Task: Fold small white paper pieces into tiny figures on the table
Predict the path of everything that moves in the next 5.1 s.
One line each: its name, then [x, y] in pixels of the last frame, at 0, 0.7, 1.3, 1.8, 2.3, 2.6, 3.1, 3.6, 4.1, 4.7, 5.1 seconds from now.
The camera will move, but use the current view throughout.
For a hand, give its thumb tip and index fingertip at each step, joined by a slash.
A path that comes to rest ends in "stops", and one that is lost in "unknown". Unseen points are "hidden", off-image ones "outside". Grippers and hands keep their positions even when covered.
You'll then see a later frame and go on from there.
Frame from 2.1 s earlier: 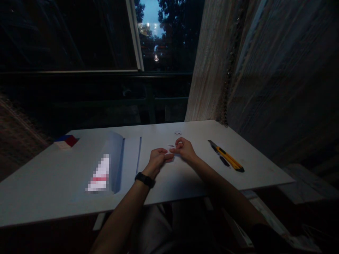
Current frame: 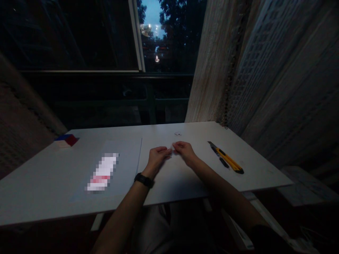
left hand: [172, 151]/[168, 150] [171, 148]/[170, 148] [169, 148]/[167, 150] [169, 151]/[167, 152] [172, 153]/[169, 155] [172, 153]/[169, 155] [172, 152]/[169, 152] [167, 145]/[164, 145] [167, 145]/[167, 148] unknown
right hand: [172, 145]/[174, 147] [171, 150]/[174, 149] [170, 151]/[173, 150] [169, 155]/[171, 150] [171, 159]/[171, 153] [171, 160]/[172, 153] [170, 159]/[171, 149] [170, 150]/[170, 150] [171, 149]/[169, 146] [171, 150]/[168, 150] [171, 149]/[169, 146]

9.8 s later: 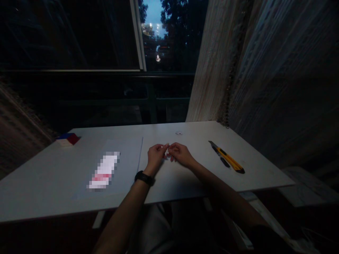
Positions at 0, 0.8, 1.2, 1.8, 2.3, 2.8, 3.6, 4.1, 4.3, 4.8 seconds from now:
left hand: [169, 145]/[167, 149] [171, 147]/[166, 146] [171, 148]/[166, 147] [172, 149]/[166, 145] [169, 149]/[160, 146] [174, 152]/[167, 145] [172, 150]/[168, 144] [168, 147]/[166, 145] stops
right hand: [169, 151]/[170, 150] [170, 149]/[175, 146] [170, 150]/[175, 148] [170, 149]/[178, 147] [175, 146]/[178, 140] [173, 148]/[173, 146] [173, 146]/[173, 143] [170, 148]/[172, 147] [169, 150]/[172, 144] [170, 147]/[172, 149]

